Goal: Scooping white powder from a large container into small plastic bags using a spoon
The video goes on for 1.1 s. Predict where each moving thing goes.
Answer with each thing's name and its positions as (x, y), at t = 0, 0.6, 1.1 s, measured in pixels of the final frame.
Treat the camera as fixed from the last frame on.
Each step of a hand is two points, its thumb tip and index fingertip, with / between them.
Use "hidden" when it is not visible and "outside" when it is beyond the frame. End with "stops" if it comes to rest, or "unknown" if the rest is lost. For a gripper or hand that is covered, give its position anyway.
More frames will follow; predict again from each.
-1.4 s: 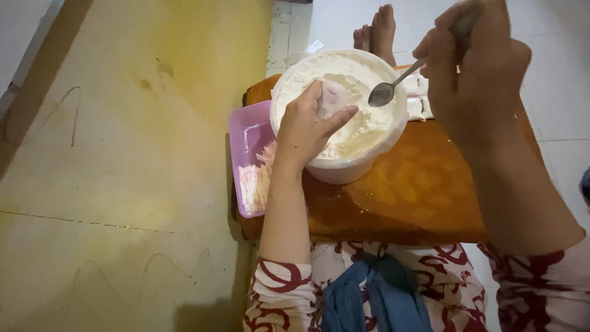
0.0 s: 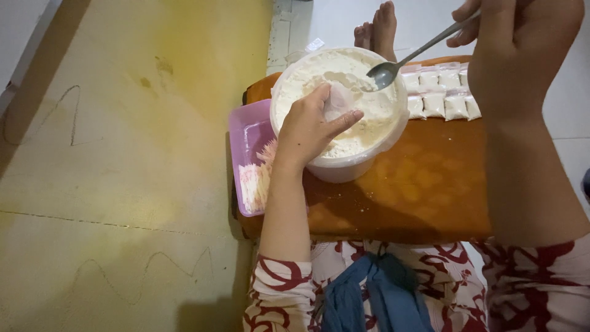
metal spoon: (417, 53) (358, 82) (400, 72)
left hand: (360, 115)/(333, 110) (359, 111)/(336, 103) (354, 108)/(328, 92)
right hand: outside (384, 75)/(402, 75) (424, 32)/(438, 31)

